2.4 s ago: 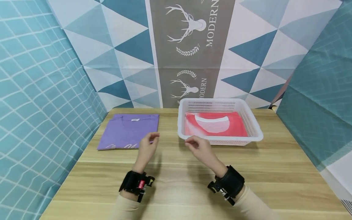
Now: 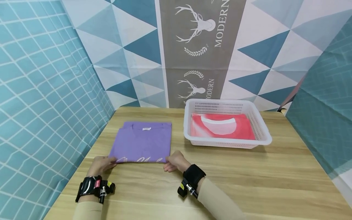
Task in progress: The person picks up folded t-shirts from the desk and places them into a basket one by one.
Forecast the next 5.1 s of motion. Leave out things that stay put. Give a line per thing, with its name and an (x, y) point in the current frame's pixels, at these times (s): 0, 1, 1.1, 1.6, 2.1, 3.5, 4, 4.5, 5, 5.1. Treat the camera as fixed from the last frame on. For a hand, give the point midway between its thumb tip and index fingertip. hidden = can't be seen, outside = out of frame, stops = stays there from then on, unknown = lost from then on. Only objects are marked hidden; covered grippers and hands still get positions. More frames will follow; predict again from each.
purple folded t-shirt: (142, 142) (149, 159) (151, 161) (162, 172) (167, 177) (197, 186) stops
left hand: (110, 162) (112, 167) (113, 169) (122, 182) (132, 172) (164, 168) (165, 170) (165, 168) (165, 166) (165, 165)
right hand: (162, 164) (176, 172) (179, 174) (192, 185) (195, 175) (220, 172) (217, 171) (217, 169) (219, 167) (219, 166)

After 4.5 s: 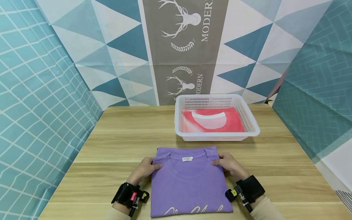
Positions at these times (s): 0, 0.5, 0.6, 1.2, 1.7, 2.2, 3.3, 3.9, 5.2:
purple folded t-shirt: (189, 182) (189, 181) (189, 180) (190, 178) (191, 172) (193, 168) (197, 158) (201, 148) (217, 113)
left hand: (157, 167) (158, 164) (158, 164) (157, 162) (157, 160) (157, 158) (159, 152) (162, 143) (177, 107)
right hand: (209, 164) (211, 162) (211, 161) (213, 160) (216, 158) (220, 155) (226, 149) (232, 139) (248, 101)

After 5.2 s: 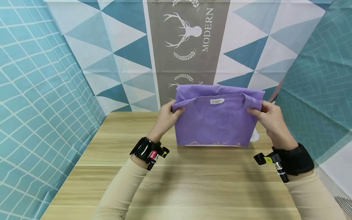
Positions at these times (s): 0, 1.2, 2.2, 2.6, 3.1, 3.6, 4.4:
purple folded t-shirt: (217, 117) (218, 116) (215, 120) (214, 120) (211, 124) stops
left hand: (179, 111) (189, 112) (190, 118) (188, 120) (188, 133) stops
right hand: (246, 106) (243, 110) (238, 118) (236, 122) (238, 133) (239, 133) unknown

